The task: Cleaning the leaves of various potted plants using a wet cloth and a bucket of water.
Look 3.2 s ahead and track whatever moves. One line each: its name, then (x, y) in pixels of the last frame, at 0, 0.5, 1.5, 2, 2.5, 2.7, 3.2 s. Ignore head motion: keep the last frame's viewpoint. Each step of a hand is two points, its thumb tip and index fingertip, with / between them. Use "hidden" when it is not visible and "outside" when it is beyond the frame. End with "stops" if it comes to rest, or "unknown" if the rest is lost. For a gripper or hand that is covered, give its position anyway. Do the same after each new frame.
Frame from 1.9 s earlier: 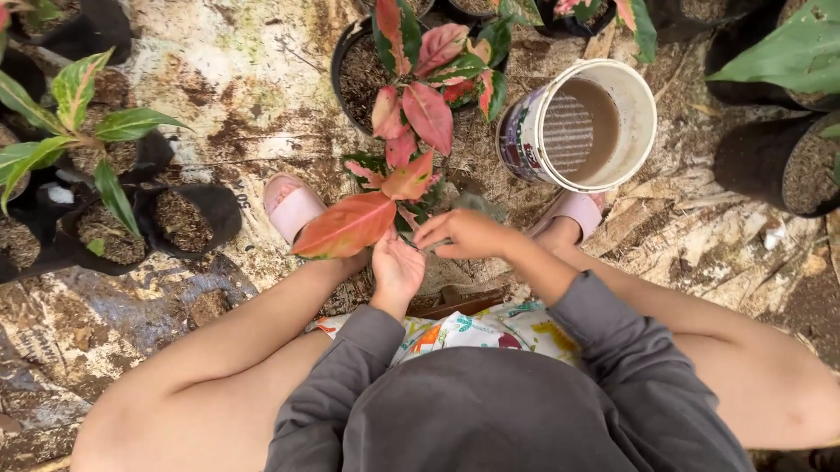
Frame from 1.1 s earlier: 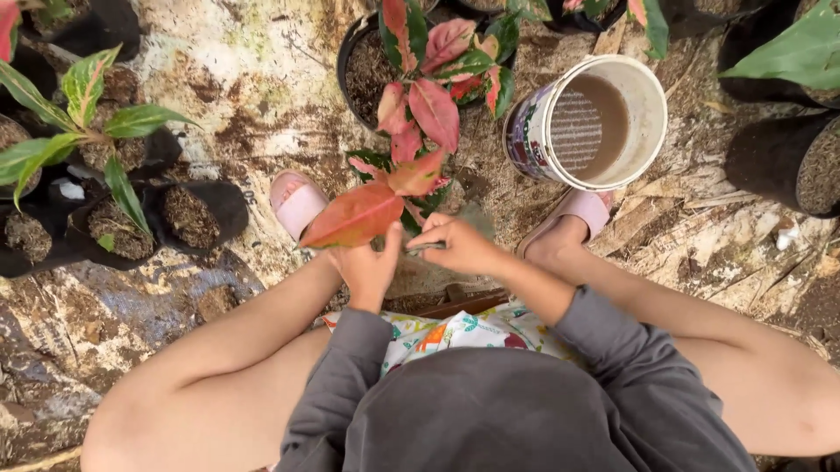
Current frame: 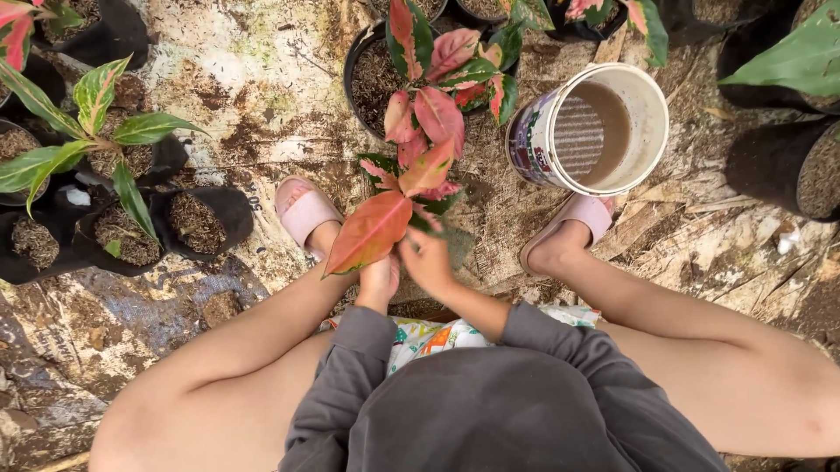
grey-green cloth: (453, 244) (454, 244) (461, 245) (447, 286) (497, 296) (481, 314) (444, 298)
left hand: (386, 232)/(372, 220) (383, 229)/(373, 216) (382, 239)/(379, 226) (382, 238)/(400, 218) (371, 210)/(386, 194) (392, 223)/(377, 189) (393, 197)/(390, 176)
right hand: (403, 236)/(393, 220) (398, 248)/(379, 235) (415, 224)/(404, 201) (452, 277)/(435, 273) (507, 268)/(498, 279) (471, 285)/(464, 291) (411, 270)/(425, 256)

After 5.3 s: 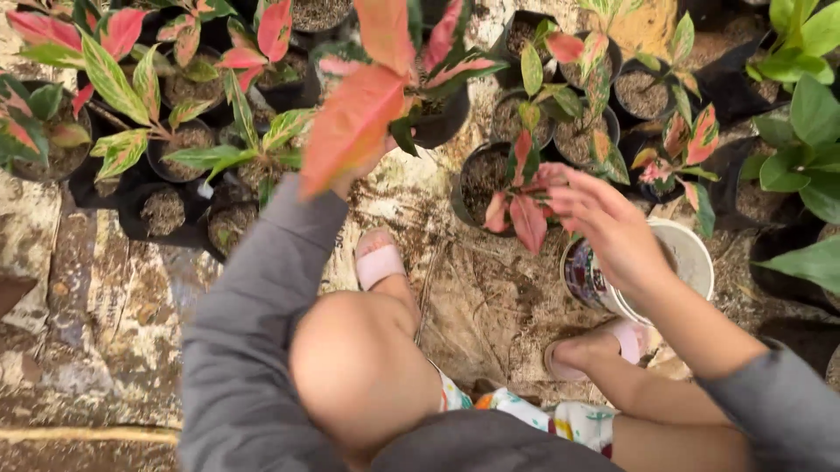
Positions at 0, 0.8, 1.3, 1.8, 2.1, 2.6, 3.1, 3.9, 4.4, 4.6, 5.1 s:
potted plant with large orange-red leaves: (407, 94) (342, 80) (349, 81) (338, 87) stops
pink-leaved plant in large black pot: (501, 186) (501, 186) (501, 186) (501, 186) (500, 173) (477, 160) (432, 13) (396, 27) stops
small pot with yellow-green speckled leaves: (522, 121) (522, 121) (522, 121) (522, 121) (522, 121) (522, 121) (522, 121) (522, 121) (522, 121) (532, 116) (460, 165)
left hand: (417, 88)/(419, 64) (327, 95)/(350, 76) (295, 37)/(278, 18) (365, 108)/(361, 99) (469, 169)/(456, 160) (443, 177)/(438, 160) (424, 48)/(420, 42) (392, 59)/(394, 73) (497, 101)/(478, 101) (516, 113)/(505, 102) (436, 169)/(437, 159)
right hand: (584, 209)/(573, 168) (770, 161)/(762, 115) (755, 154)/(740, 113) (646, 185)/(637, 189) (624, 188)/(613, 188) (618, 193)/(603, 184) (611, 195)/(597, 185) (603, 197)/(587, 191) (595, 187)/(578, 183) (588, 186)/(571, 183) (583, 195)/(568, 189)

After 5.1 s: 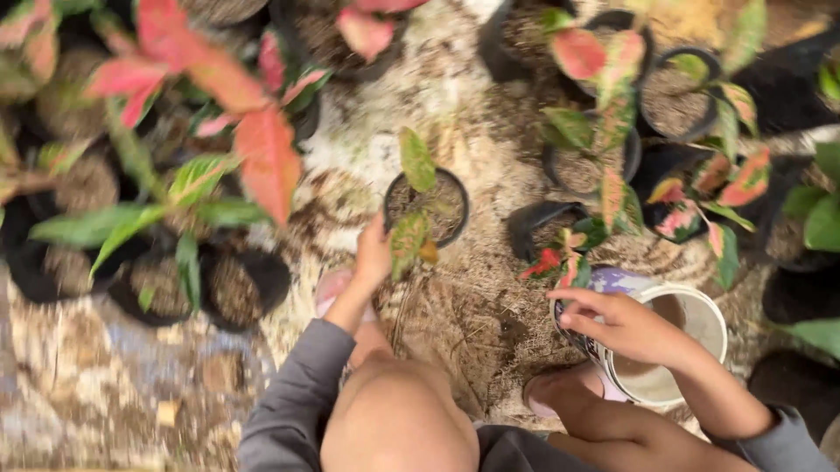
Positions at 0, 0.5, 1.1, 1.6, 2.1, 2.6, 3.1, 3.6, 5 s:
small pot with yellow-green speckled leaves: (425, 207) (311, 239) (311, 225) (309, 227) (288, 222) (257, 212) (268, 220) (268, 213) (257, 195)
potted plant with long green variegated leaves: (177, 216) (177, 216) (177, 216) (177, 201) (176, 196) (176, 196) (188, 199) (157, 207) (162, 185)
left hand: (395, 226)/(397, 209) (307, 275)/(287, 246) (218, 220)/(225, 227) (205, 213)/(215, 216) (225, 222)/(214, 220) (228, 233)/(223, 233) (170, 216)/(180, 233) (181, 227)/(173, 229) (243, 264)/(188, 266)
right hand: (565, 320)/(547, 294) (541, 320)/(523, 298) (403, 277)/(399, 248) (321, 242)/(329, 216) (296, 239)/(298, 207) (262, 227)/(286, 200) (284, 235)/(300, 210) (287, 237)/(301, 210) (513, 57)/(514, 52)

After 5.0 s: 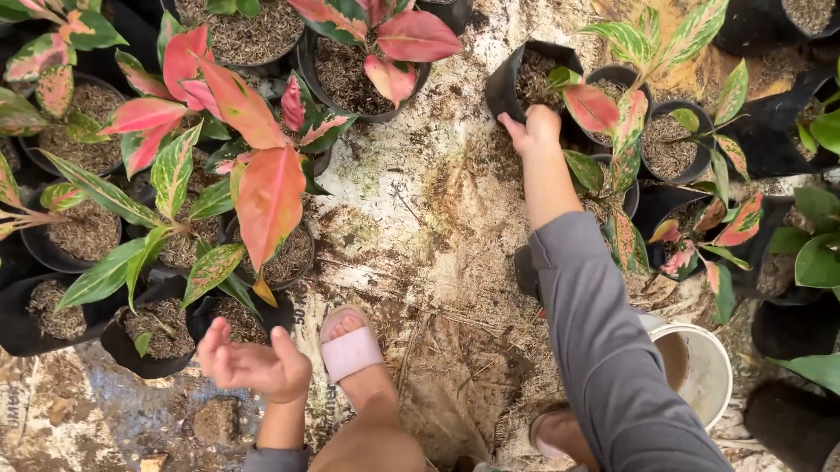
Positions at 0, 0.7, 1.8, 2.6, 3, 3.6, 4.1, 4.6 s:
black grow bag with one pink leaf: (534, 81) (387, 149) (387, 121) stops
black grow bag with small red and green plant: (528, 273) (528, 273) (528, 273) (535, 270) (423, 271) (371, 293) (329, 329) (312, 329)
left hand: (270, 329)/(223, 343) (333, 323)/(301, 330) (527, 266)/(526, 246) (500, 268)/(498, 268) (385, 274)/(384, 273) (322, 299)/(328, 279) (288, 348)/(297, 341) (288, 337)/(284, 324)
right hand: (530, 111)/(529, 105) (393, 186)/(429, 158) (668, 303)/(650, 292) (577, 275)/(579, 283) (470, 256)/(476, 261) (410, 271)/(419, 276) (355, 302)/(368, 302) (347, 325)/(352, 311)

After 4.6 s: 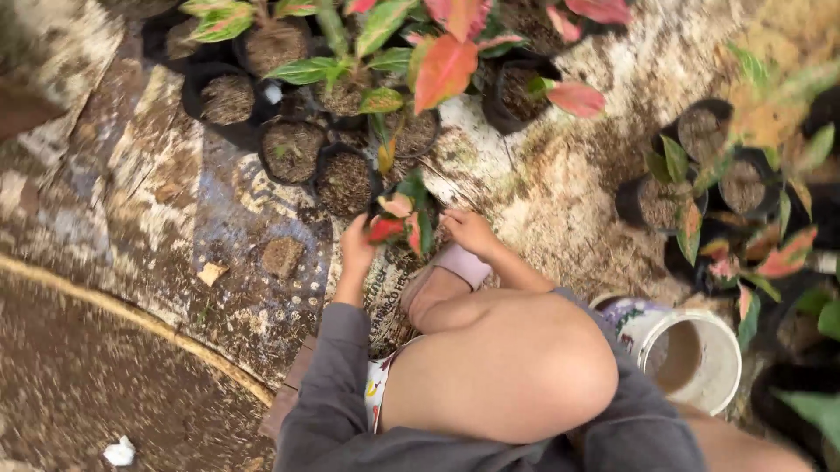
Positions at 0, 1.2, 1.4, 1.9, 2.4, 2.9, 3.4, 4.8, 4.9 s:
black grow bag with small red and green plant: (404, 216) (434, 207) stops
pot with green and orange speckled leaves: (663, 203) (663, 203) (663, 203) (621, 214) (495, 144) (485, 117) (501, 119) stops
black grow bag with tiny green sprout: (290, 151) (290, 151) (290, 151) (290, 151) (290, 151) (290, 151) (290, 151) (218, 202) (205, 168)
left hand: (379, 218)/(374, 211) (650, 194)/(624, 188) (666, 203)/(636, 186) (613, 216)/(599, 207) (478, 162)/(475, 158) (479, 150)/(462, 147) (373, 208)/(374, 200) (214, 238)/(205, 222) (201, 205)/(190, 193)
right hand: (442, 217)/(443, 215) (686, 243)/(645, 268) (691, 271)/(667, 259) (674, 307)/(643, 297) (656, 303)/(628, 284) (651, 298)/(624, 278) (655, 285)/(631, 274) (660, 251)/(651, 226) (616, 248)/(607, 227)

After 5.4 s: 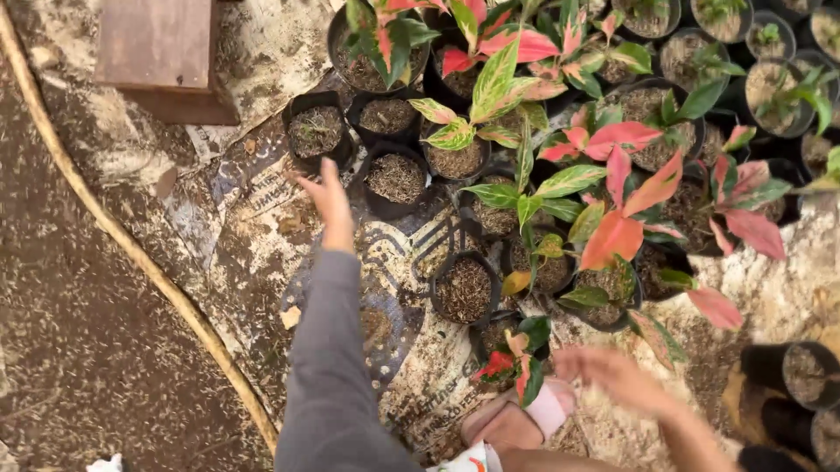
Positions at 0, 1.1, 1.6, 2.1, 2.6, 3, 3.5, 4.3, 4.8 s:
black grow bag with small red and green plant: (512, 347) (512, 347) (512, 347) (512, 347) (498, 324) (440, 247) (448, 204) stops
black grow bag of bare soil: (465, 287) (451, 267) (340, 223) (343, 170) stops
pot with tall green and pink variegated plant: (798, 374) (798, 374) (798, 374) (798, 374) (798, 374) (798, 374) (798, 374) (765, 368) (690, 376)
left hand: (332, 156)/(299, 173) (419, 267)/(416, 255) (311, 241)/(309, 232) (327, 232)/(323, 231) (476, 319)/(475, 301) (403, 262)/(408, 241) (402, 223)/(394, 219) (503, 329)/(505, 303) (505, 330)/(508, 304)
right hand: (574, 366)/(550, 356) (474, 257)/(475, 242) (435, 233)/(426, 224) (601, 351)/(587, 341) (518, 366)/(523, 333) (470, 293)/(471, 245) (547, 341)/(543, 323) (751, 378)/(750, 384) (724, 436)/(724, 431)

